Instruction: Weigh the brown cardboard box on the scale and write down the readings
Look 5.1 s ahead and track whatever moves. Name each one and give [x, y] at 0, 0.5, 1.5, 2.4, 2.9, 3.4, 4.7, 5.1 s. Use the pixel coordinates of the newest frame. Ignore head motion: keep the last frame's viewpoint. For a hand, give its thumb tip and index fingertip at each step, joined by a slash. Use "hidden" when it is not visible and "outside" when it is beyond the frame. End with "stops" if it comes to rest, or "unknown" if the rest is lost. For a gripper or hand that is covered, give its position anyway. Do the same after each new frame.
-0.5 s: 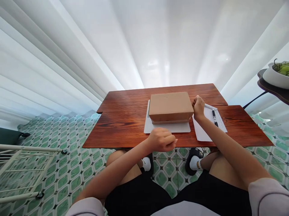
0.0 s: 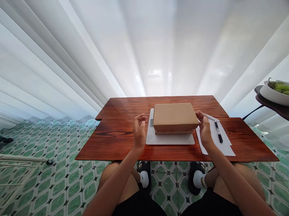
brown cardboard box: [175, 118] [175, 117] [164, 114] [123, 120] stops
black pen: [219, 132] [219, 132] [219, 132] [219, 132] [219, 132] [219, 132] [219, 131] [226, 125]
left hand: [143, 120]/[144, 115] [155, 123]/[152, 114] [141, 121]/[143, 113] [97, 132]/[99, 124] [98, 134]/[100, 126] [100, 135]/[88, 127] [222, 164]/[231, 164] [220, 161]/[227, 154]
right hand: [205, 117]/[198, 112] [196, 121]/[193, 114] [184, 118]/[182, 108] [137, 118]/[139, 110] [137, 120]/[140, 112] [139, 120]/[143, 112] [216, 126]/[214, 125] [222, 121]/[224, 120]

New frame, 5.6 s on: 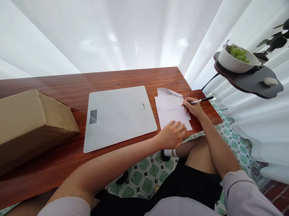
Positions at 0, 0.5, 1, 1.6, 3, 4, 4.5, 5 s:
brown cardboard box: [32, 127] [32, 127] [32, 127] [32, 127] [32, 127] [32, 127] [32, 127] [38, 124]
black pen: [199, 101] [195, 103] [194, 103] [194, 102] [168, 100] [171, 99] stops
left hand: [183, 137]/[184, 130] [182, 135]/[182, 132] [182, 135]/[182, 132] [182, 135]/[182, 132] [182, 135]/[186, 130] outside outside unknown
right hand: [181, 100]/[184, 105] [178, 103]/[183, 108] [179, 103]/[183, 108] [180, 104]/[184, 108] [177, 102]/[176, 100] [155, 101]/[154, 100] [48, 114]/[73, 96] [27, 123]/[54, 110]

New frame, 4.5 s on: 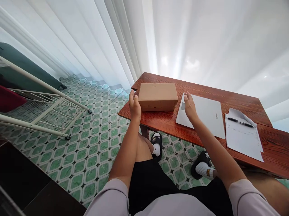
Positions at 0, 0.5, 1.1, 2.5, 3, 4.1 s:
brown cardboard box: [158, 97] [158, 96] [158, 97] [192, 91] [211, 99] [212, 106]
right hand: [184, 95]/[185, 91] [172, 95]/[172, 93] [172, 95]/[172, 94] [216, 97]/[208, 92] [236, 108]/[226, 102] [236, 114]/[226, 109]

